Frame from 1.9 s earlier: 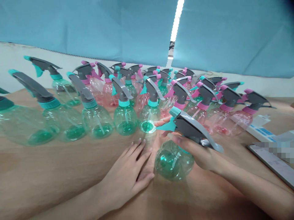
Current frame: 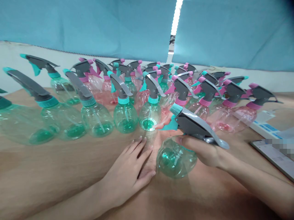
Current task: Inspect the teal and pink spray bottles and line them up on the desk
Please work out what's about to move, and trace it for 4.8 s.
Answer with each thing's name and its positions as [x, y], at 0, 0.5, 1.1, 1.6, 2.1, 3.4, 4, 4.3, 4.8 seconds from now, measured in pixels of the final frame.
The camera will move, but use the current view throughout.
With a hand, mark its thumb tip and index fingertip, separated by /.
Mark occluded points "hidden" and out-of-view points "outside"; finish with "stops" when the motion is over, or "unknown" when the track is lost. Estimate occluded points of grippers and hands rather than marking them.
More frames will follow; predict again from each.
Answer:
right hand: [176, 141]/[194, 140] [177, 140]/[188, 145] [171, 139]/[169, 145] unknown

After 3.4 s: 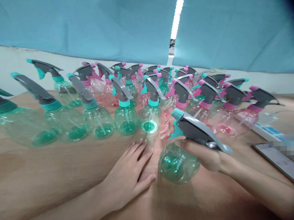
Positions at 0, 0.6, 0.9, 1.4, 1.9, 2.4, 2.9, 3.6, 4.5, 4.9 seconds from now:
right hand: [181, 145]/[191, 150] [173, 141]/[158, 127] [173, 139]/[159, 122] [173, 139]/[159, 125] [174, 139]/[158, 121] [172, 139]/[157, 124] [173, 140]/[157, 125] [176, 140]/[175, 143] [174, 138]/[161, 128] [173, 139]/[162, 131]

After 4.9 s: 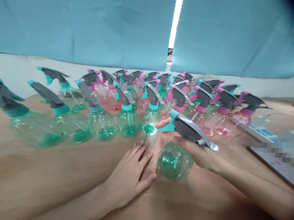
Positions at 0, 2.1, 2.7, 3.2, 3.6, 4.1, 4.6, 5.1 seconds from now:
teal spray bottle with grey head: [178, 151] outside outside outside outside outside stops
teal spray bottle with grey head: [30, 122] [30, 122] [30, 122] [33, 131] [37, 130] [23, 146] [53, 183] [123, 167]

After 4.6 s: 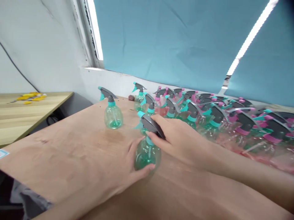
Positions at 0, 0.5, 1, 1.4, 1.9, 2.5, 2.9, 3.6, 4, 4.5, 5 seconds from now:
teal spray bottle with grey head: [148, 149] [193, 157] [235, 160] [233, 161] [233, 156] [234, 155] stops
left hand: [151, 162]/[145, 138] [202, 179]/[190, 150] unknown
right hand: [153, 132]/[157, 134] [204, 161]/[196, 133] [231, 144]/[225, 138] [229, 143]/[225, 141] [230, 136]/[226, 137] [231, 137]/[221, 135] [234, 137]/[238, 145] [233, 141]/[223, 137] [236, 141]/[224, 136] [233, 142]/[224, 136] [231, 141]/[224, 135]

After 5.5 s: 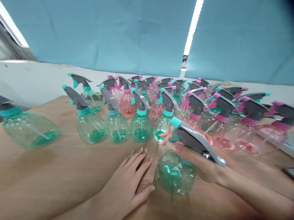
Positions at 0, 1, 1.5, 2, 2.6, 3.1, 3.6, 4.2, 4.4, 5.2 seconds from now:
right hand: [170, 145]/[169, 148] [169, 146]/[163, 138] [168, 146]/[162, 137] [170, 146]/[165, 135] [171, 153]/[161, 143] [181, 155]/[172, 146] [174, 150]/[174, 154] [172, 150]/[158, 127] [175, 152]/[167, 148] [179, 150]/[176, 154]

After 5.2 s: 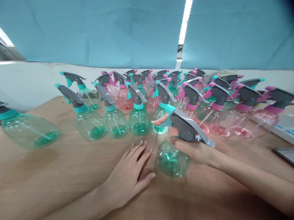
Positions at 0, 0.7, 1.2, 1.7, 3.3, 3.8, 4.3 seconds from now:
teal spray bottle with grey head: [177, 148] [176, 147] [176, 146] [176, 147] [72, 205] [40, 155] [57, 130]
right hand: [174, 139]/[172, 142] [163, 135]/[152, 109] [162, 136]/[151, 111] [165, 134]/[154, 113] [30, 207]/[49, 161] [44, 118]/[60, 104] [71, 105]/[87, 104]

